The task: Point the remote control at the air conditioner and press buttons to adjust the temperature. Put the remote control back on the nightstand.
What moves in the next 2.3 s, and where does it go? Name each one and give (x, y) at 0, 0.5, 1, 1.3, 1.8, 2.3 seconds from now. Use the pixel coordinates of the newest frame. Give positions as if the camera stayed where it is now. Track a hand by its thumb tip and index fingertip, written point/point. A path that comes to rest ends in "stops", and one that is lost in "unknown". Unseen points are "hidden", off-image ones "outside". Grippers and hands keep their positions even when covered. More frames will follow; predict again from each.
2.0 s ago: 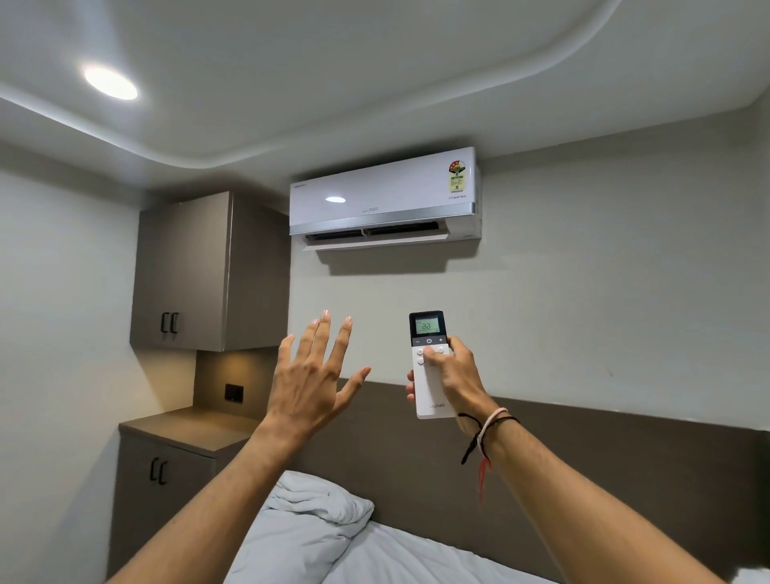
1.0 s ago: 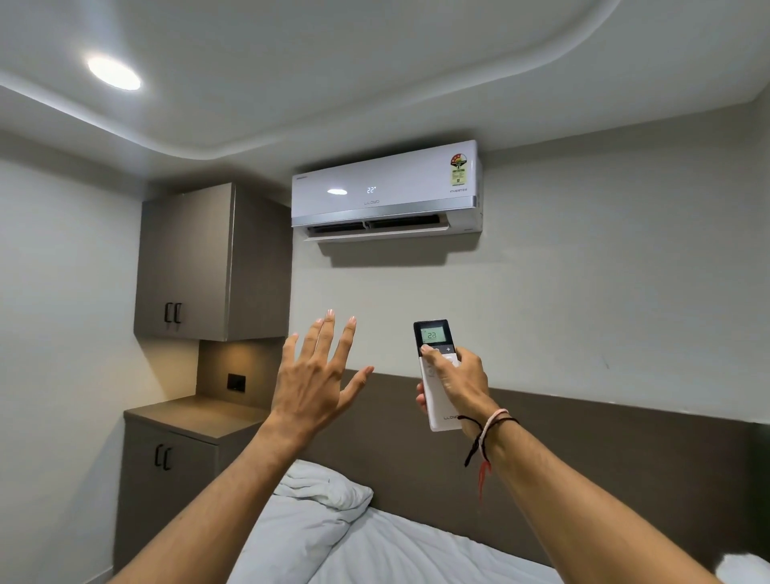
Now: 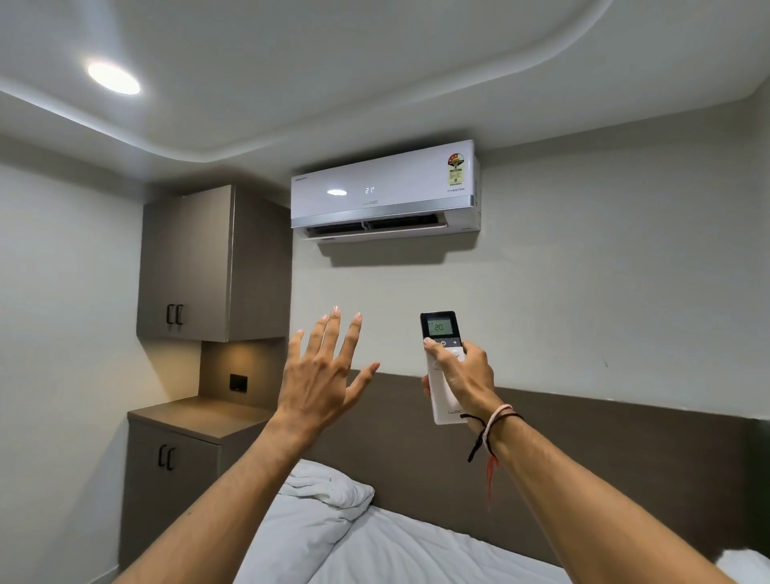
white and black remote control: (445, 367) (465, 370) (588, 460) outside outside outside
left hand: (374, 362)/(352, 322) (395, 368)/(372, 328) (523, 464)/(497, 420) outside/(576, 563) outside outside
right hand: (428, 341)/(439, 355) (439, 362)/(469, 351) (561, 445)/(588, 442) outside outside outside

